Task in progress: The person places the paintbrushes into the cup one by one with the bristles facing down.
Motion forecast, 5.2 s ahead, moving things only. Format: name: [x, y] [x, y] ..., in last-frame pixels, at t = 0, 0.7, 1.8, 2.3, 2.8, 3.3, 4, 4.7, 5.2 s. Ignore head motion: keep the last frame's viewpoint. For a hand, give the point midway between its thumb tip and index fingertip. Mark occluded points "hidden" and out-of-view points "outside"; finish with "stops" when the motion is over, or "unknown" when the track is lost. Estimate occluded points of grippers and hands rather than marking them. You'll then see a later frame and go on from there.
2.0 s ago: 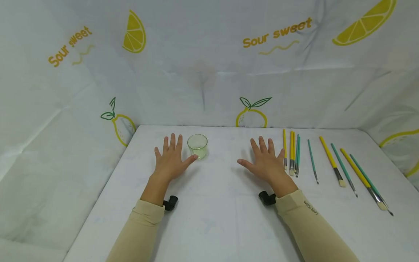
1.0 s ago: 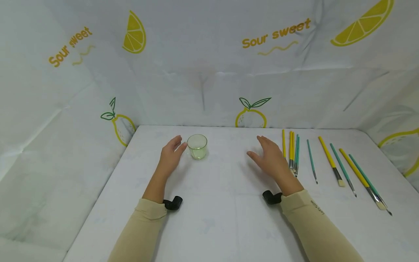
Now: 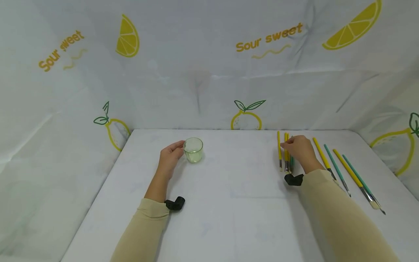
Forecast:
thin yellow paintbrush: [280, 151] [274, 148] [262, 134] [241, 122] [211, 114] [197, 125] [194, 131] stops
right hand: [289, 147] [286, 154] [271, 135] [249, 126] [217, 119] [204, 130] [200, 137] stops

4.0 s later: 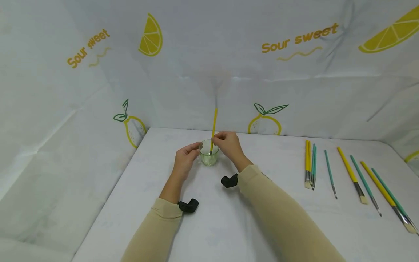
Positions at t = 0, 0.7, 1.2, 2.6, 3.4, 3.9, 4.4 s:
thick yellow flat paintbrush: [308, 164] [308, 164] [308, 164] [308, 164] [308, 165] [305, 164] [300, 160]
right hand: [217, 139] [216, 140] [216, 140] [312, 147] [314, 163] [312, 164] [307, 161]

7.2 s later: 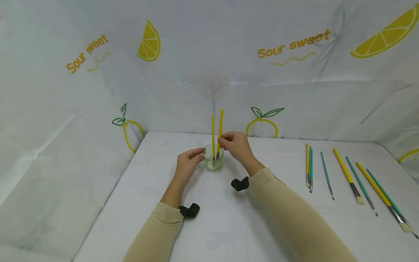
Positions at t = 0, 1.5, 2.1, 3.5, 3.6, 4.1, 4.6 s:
thin green paintbrush: hidden hidden hidden [327, 173] [327, 173] [326, 173] [328, 163]
right hand: [223, 139] [229, 140] [284, 140] [335, 177] [334, 178] [335, 178] [335, 166]

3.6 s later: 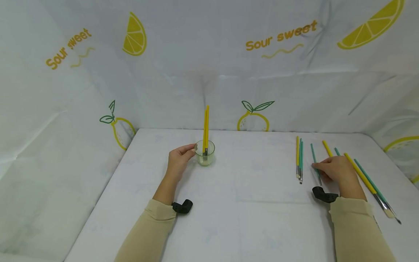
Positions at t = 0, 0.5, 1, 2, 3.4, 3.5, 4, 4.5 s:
thin green paintbrush: [316, 165] [316, 165] [318, 155] [303, 138] [213, 130] [212, 132] [209, 135] [208, 136]
right hand: [323, 170] [324, 170] [324, 157] [302, 142] [216, 134] [216, 136] [214, 139] [213, 141]

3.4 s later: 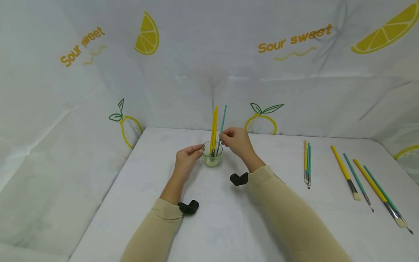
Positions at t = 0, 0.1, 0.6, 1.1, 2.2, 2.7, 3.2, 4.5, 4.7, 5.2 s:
right hand: [225, 136] [224, 137] [221, 141] [220, 143] [264, 138] [305, 145] [319, 157] [318, 163] stops

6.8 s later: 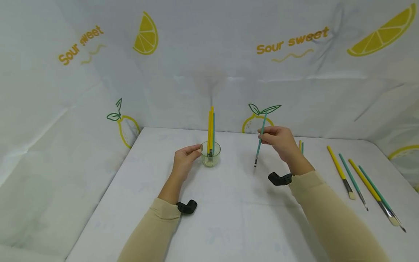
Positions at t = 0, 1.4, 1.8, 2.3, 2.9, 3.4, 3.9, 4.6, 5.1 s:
green paintbrush with dark tip: [261, 140] [219, 134] [216, 137] stops
right hand: [264, 134] [222, 133] [220, 136] [220, 136] [220, 137] [245, 135] [291, 138] [314, 159] [311, 160]

